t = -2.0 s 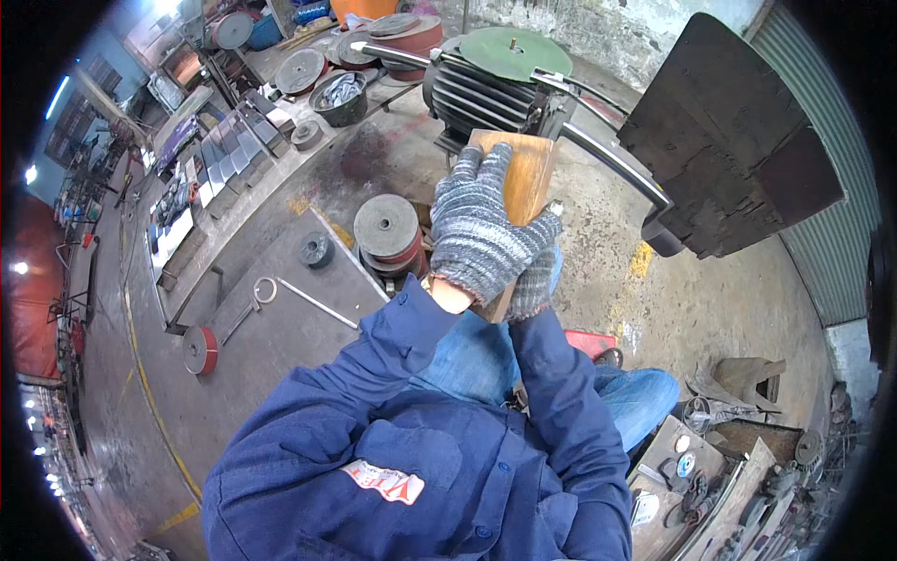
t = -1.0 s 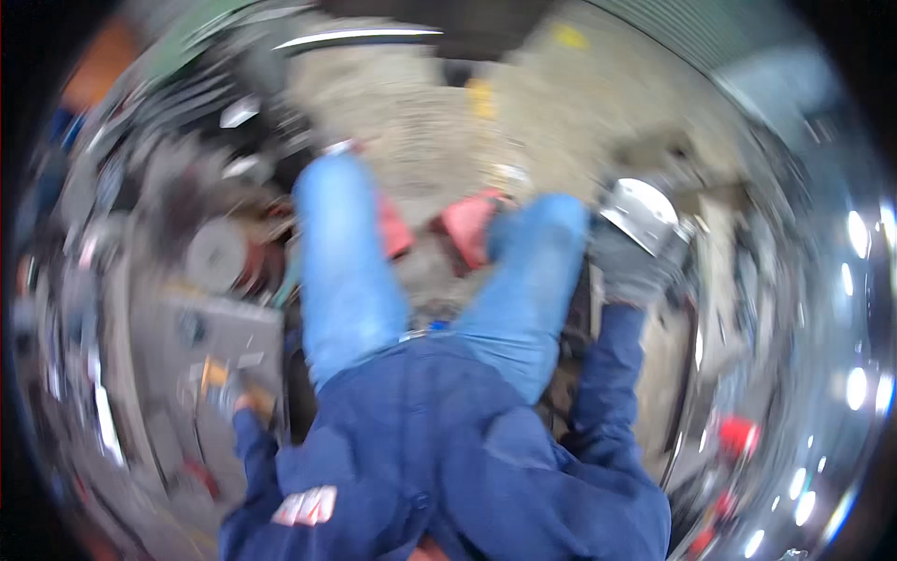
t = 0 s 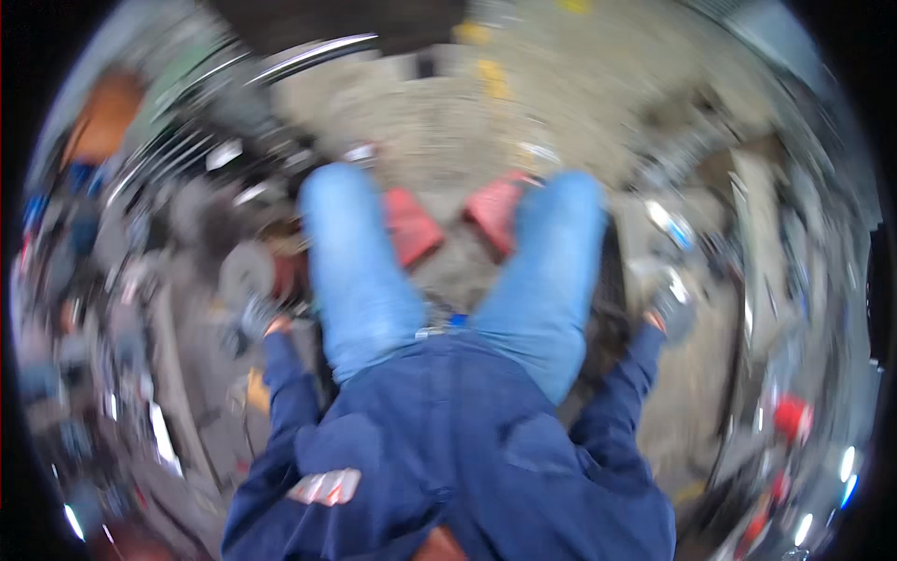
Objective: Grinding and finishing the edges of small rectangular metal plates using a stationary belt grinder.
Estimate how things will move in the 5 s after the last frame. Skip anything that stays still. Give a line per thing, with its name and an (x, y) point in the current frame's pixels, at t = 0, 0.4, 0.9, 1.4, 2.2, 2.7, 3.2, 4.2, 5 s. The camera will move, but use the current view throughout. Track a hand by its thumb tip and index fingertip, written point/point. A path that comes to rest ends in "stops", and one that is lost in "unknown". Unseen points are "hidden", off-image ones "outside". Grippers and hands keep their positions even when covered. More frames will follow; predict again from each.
right hand: (662, 282)/(669, 291) (654, 242)/(657, 260) (699, 198)/(721, 196) (454, 180)/(460, 161) (429, 189)/(440, 175) (793, 262)/(751, 121) (798, 348)/(814, 284) (448, 155)/(457, 144) (464, 130)/(469, 127)

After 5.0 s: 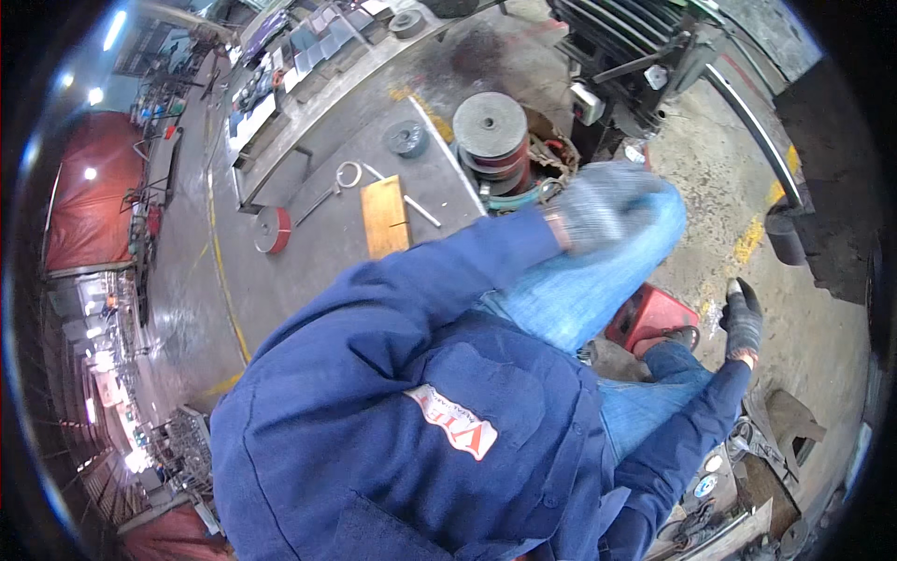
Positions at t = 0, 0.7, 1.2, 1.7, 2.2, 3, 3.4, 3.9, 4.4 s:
wooden block: (384, 217) (352, 224) (360, 226) stops
thin metal rod: (408, 199) (408, 199) (390, 199) (399, 208) (676, 132) (688, 116) (715, 115) (756, 91) (582, 164)
dark worn grinding wheel: (785, 238) (785, 238) (783, 242) (786, 240) (777, 241) (773, 236) (776, 237) (766, 246) (776, 238)
left hand: (659, 218)/(667, 189) (385, 219)/(360, 205) (426, 238)/(422, 238) (413, 243)/(412, 240) (602, 189)/(621, 168) (647, 153)/(652, 149) (649, 146)/(654, 142) (694, 112)/(696, 132) (530, 225)/(545, 209)
right hand: (735, 284)/(735, 282) (745, 291)/(742, 288) (774, 246)/(790, 240) (765, 220)/(777, 232) (797, 255)/(803, 254) (779, 267)/(764, 248) (776, 239)/(775, 225) (801, 242)/(791, 220) (785, 253)/(770, 241)

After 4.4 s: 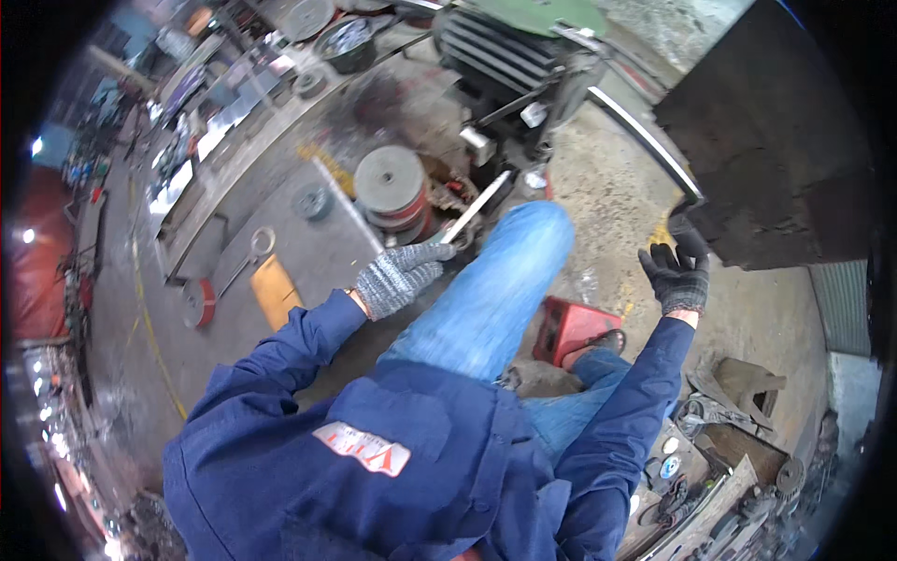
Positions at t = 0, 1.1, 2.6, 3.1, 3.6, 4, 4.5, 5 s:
thin metal rod: (474, 210) (278, 287) (278, 287) hidden hidden hidden hidden hidden
dark worn grinding wheel: (687, 236) (527, 238) (310, 271) hidden hidden hidden hidden hidden
grey abrasive wheel: (388, 178) (388, 178) (329, 218) (418, 225) stops
red abrasive wheel: (401, 212) (401, 212) (401, 212) (408, 181) (419, 193) (461, 167) (677, 294) (734, 232)
left hand: (435, 271)/(448, 254) (473, 239)/(477, 197) (311, 206)/(307, 197) (389, 205)/(379, 179) (404, 203)/(408, 167) (433, 189)/(444, 141) (610, 265)/(660, 247) (601, 71)/(578, 51)
right hand: (699, 246)/(682, 238) (592, 274)/(584, 243) (648, 308)/(642, 310) (636, 302)/(634, 297) (610, 300)/(616, 301) (589, 255)/(595, 244) (665, 287)/(663, 290) (689, 228)/(713, 222)

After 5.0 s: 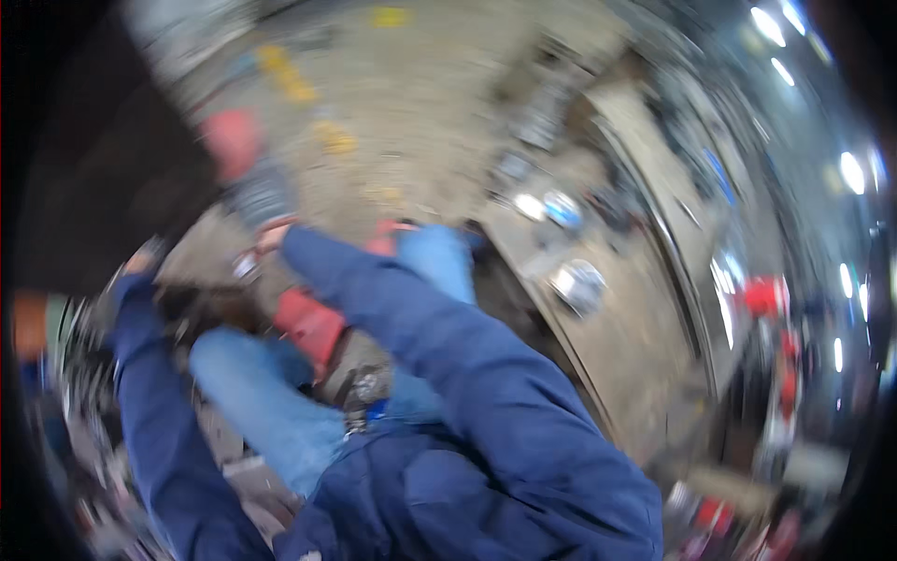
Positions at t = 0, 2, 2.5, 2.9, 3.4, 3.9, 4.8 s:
red abrasive wheel: (231, 143) (211, 230) stops
small metal plate: (560, 278) (560, 278) (558, 278) (551, 276) (567, 268) (401, 275) (252, 251)
left hand: (119, 251)/(107, 267) (175, 391)/(181, 375) (193, 378)/(184, 366) (181, 382)/(173, 374) (182, 371)/(177, 369) (230, 367)/(215, 335) (253, 260)/(255, 236)
right hand: (230, 198)/(227, 165) (607, 266)/(621, 259) (554, 293)/(575, 244) (548, 295)/(559, 245) (565, 278)/(580, 244) (420, 230)/(403, 230) (258, 275)/(259, 242)

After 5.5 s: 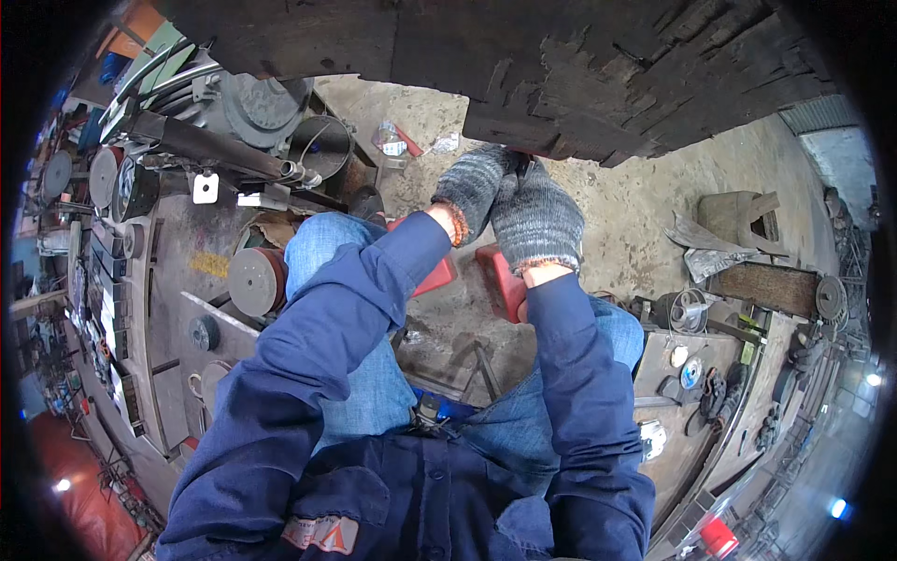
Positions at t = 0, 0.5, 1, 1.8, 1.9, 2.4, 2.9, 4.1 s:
small metal plate: (521, 165) (522, 171) (511, 159) (523, 227) (527, 212) (521, 168) stops
left hand: (514, 178)/(520, 159) (513, 183)/(524, 160) (506, 173)/(513, 153) (504, 226)/(524, 197) (500, 222)/(522, 195) (506, 179)/(518, 158) (515, 164)/(524, 154) (502, 177)/(511, 157)
right hand: (506, 176)/(522, 166) (507, 183)/(524, 164) (501, 159)/(515, 165) (494, 251)/(509, 233) (495, 243)/(512, 223) (506, 182)/(521, 173) (503, 186)/(517, 185) (499, 179)/(519, 159)

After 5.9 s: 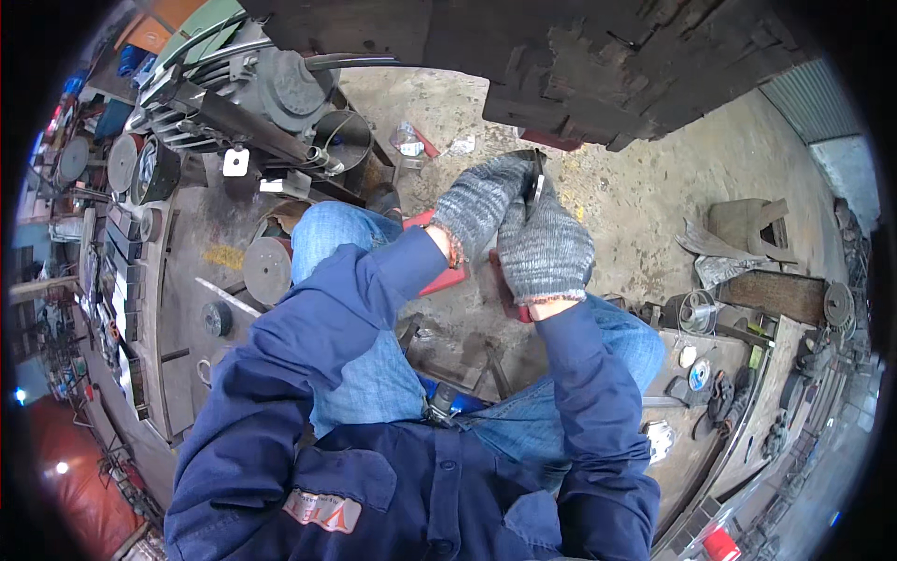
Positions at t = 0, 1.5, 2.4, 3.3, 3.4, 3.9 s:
left hand: (522, 186)/(536, 170) (538, 171)/(547, 170) (527, 179)/(541, 155) (532, 158)/(547, 161) (533, 160)/(549, 163) (541, 175)/(547, 166)
right hand: (516, 205)/(543, 177) (524, 202)/(546, 186) (528, 175)/(543, 170) (526, 180)/(544, 179) (526, 192)/(547, 183) (533, 177)/(549, 175)

